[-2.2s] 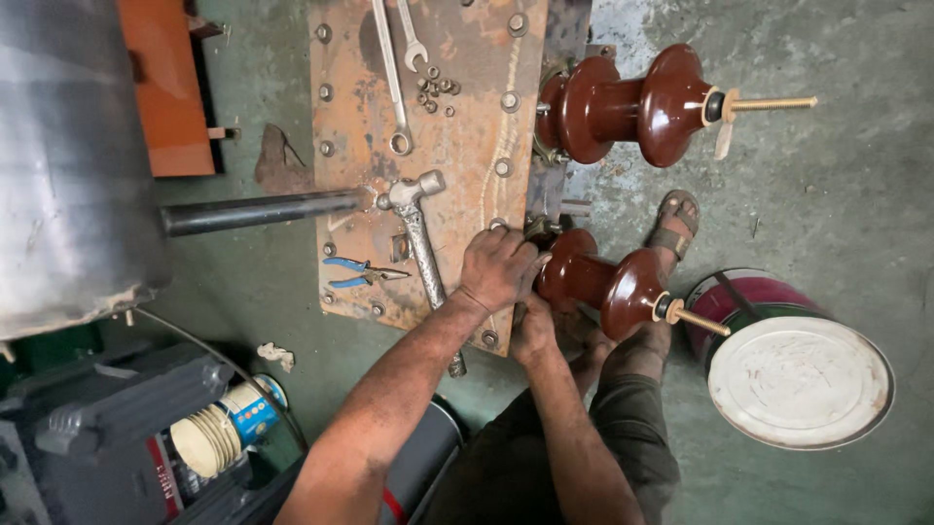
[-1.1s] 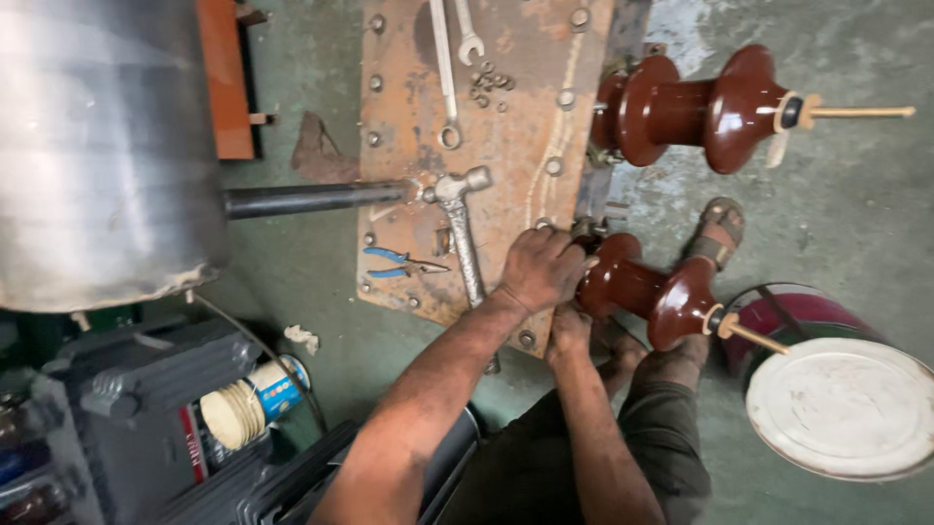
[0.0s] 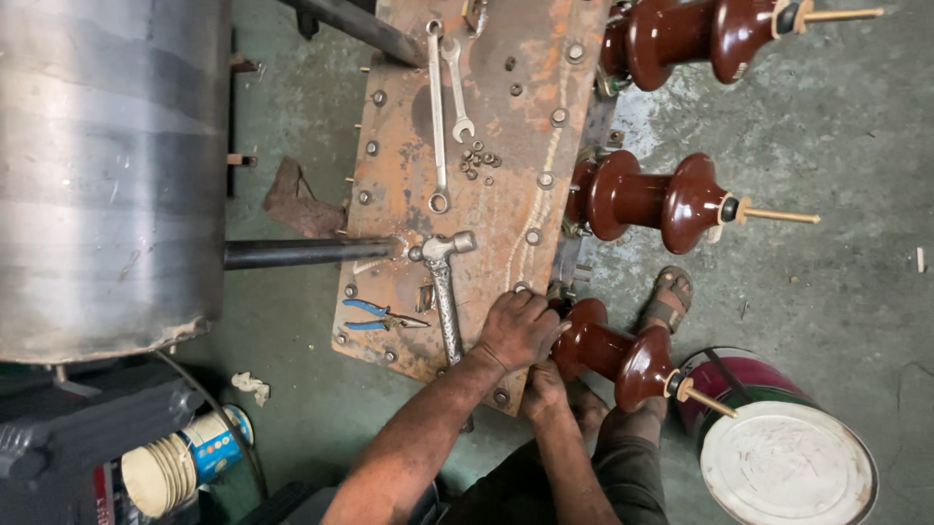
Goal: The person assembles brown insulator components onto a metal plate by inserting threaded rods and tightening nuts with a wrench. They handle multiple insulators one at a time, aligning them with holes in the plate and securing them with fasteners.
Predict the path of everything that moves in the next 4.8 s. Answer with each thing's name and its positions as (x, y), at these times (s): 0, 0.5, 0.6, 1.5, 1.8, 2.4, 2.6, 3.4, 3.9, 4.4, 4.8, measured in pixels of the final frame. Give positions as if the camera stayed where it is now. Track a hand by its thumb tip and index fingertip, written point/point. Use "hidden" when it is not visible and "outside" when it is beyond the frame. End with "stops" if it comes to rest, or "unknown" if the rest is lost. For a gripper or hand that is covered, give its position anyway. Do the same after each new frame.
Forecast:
right hand: (523, 340)/(505, 334) (540, 334)/(515, 330) (534, 338)/(513, 334) (536, 336)/(516, 332) (540, 336)/(518, 331) (536, 341)/(516, 336) (535, 342)/(514, 336) (539, 342)/(520, 332) (540, 340)/(521, 331) (544, 332)/(518, 328) (543, 332)/(519, 327)

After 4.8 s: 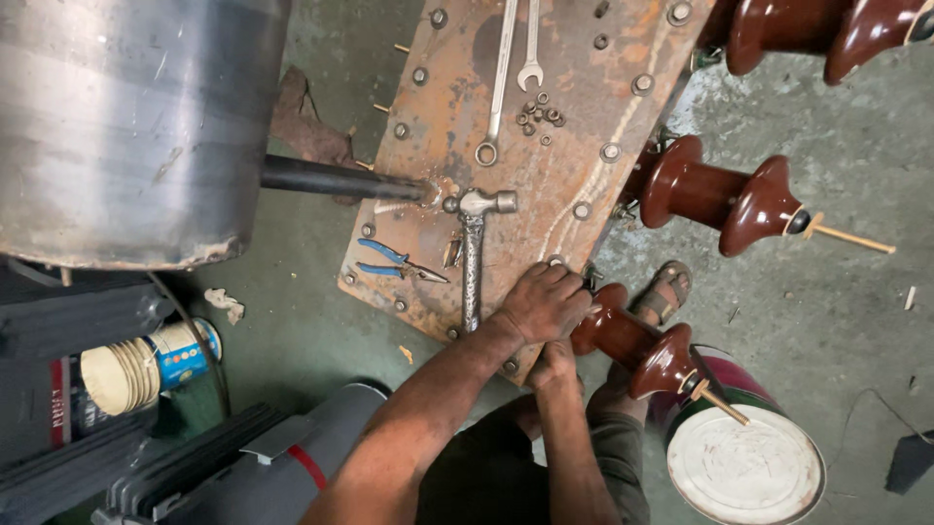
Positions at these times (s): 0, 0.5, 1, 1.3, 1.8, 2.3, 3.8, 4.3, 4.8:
left hand: (583, 309)/(575, 303) (589, 312)/(576, 303) (583, 312)/(574, 303) (580, 316)/(584, 299) (574, 332)/(556, 328) (566, 356)/(559, 349) (558, 361)/(557, 346) (523, 339)/(527, 344) (564, 374)/(578, 394)
right hand: (555, 304)/(529, 294) (555, 297)/(531, 285) (560, 292)/(540, 279) (544, 296)/(524, 284) (526, 335)/(510, 319) (490, 366)/(484, 337) (539, 328)/(528, 316) (552, 303)/(535, 297) (617, 383)/(577, 366)

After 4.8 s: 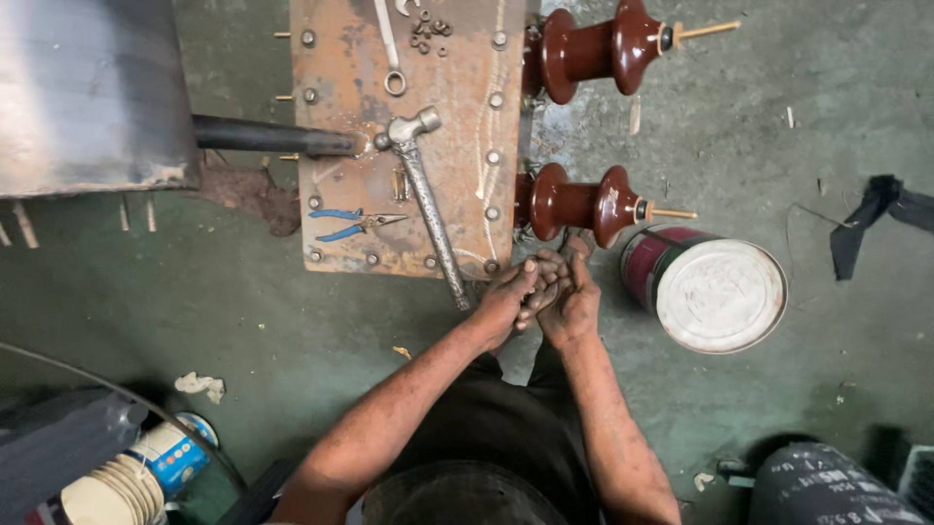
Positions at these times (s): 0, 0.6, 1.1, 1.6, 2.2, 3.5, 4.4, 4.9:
left hand: (531, 262)/(551, 277) (458, 163)/(464, 177) (518, 181)/(505, 166) (510, 201)/(501, 184) stops
right hand: (580, 256)/(541, 257) (545, 251)/(530, 243) (491, 234)/(483, 231) (493, 251)/(474, 257) (486, 256)/(470, 255) (492, 245)/(473, 247) (481, 261)/(461, 268) (474, 281)/(466, 274)

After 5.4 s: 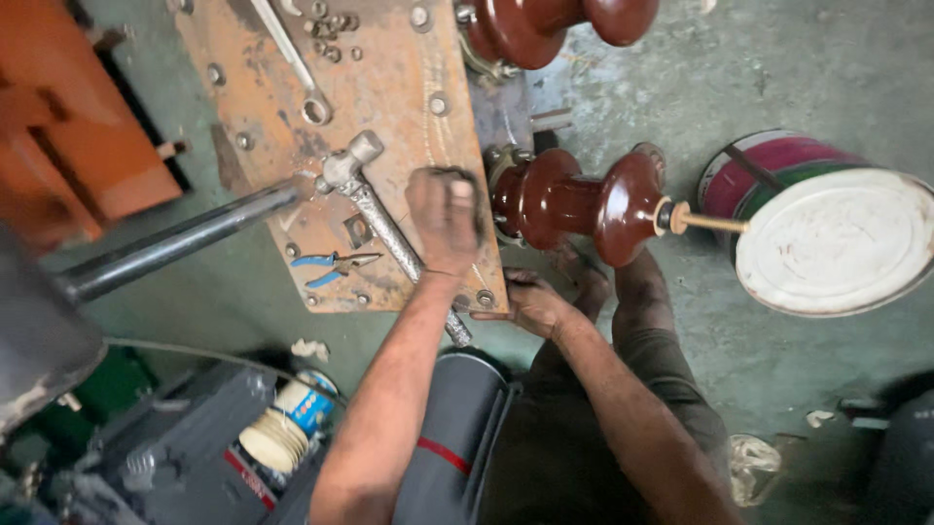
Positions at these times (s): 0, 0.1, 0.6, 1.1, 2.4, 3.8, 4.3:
left hand: (463, 185)/(458, 182) (407, 175)/(435, 182) (523, 236)/(508, 234) (523, 232)/(510, 230) (530, 231)/(517, 231) (527, 240)/(514, 237) (531, 243)/(516, 245)
right hand: (492, 284)/(471, 270) (492, 279)/(470, 267) (493, 262)/(480, 250) (500, 267)/(482, 249) (513, 255)/(492, 241) (497, 264)/(486, 241) (503, 265)/(496, 235)

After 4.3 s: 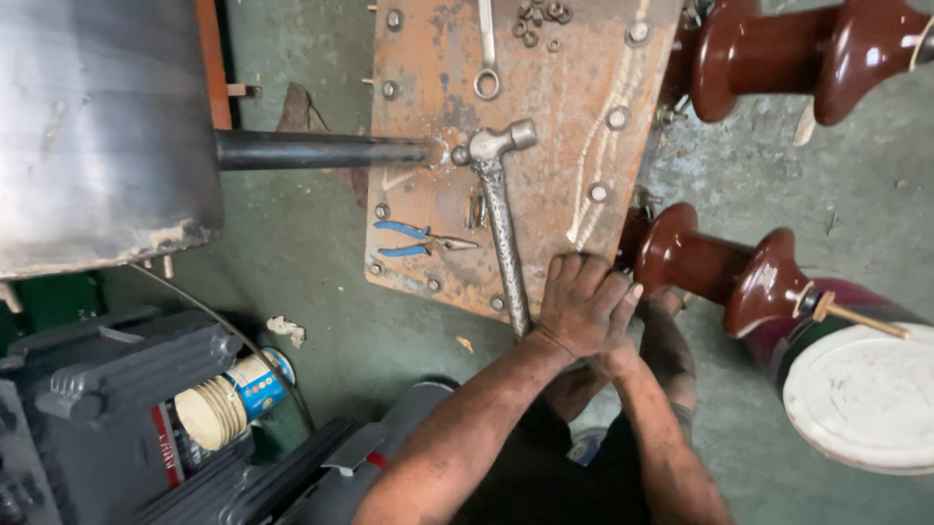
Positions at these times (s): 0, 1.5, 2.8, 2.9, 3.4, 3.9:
ball-peen hammer with metal handle: (501, 227) (501, 227) (537, 221) (544, 219) (553, 222) (553, 222)
left hand: (638, 292)/(620, 290) (628, 310)/(619, 298) (511, 281)/(517, 272) (520, 275)/(525, 266) (575, 275)/(564, 263) (566, 311)/(568, 303)
right hand: (565, 308)/(566, 277) (541, 352)/(535, 329) (564, 334)/(559, 335) (594, 335)/(586, 333) (529, 301)/(515, 288) (522, 274)/(525, 258)

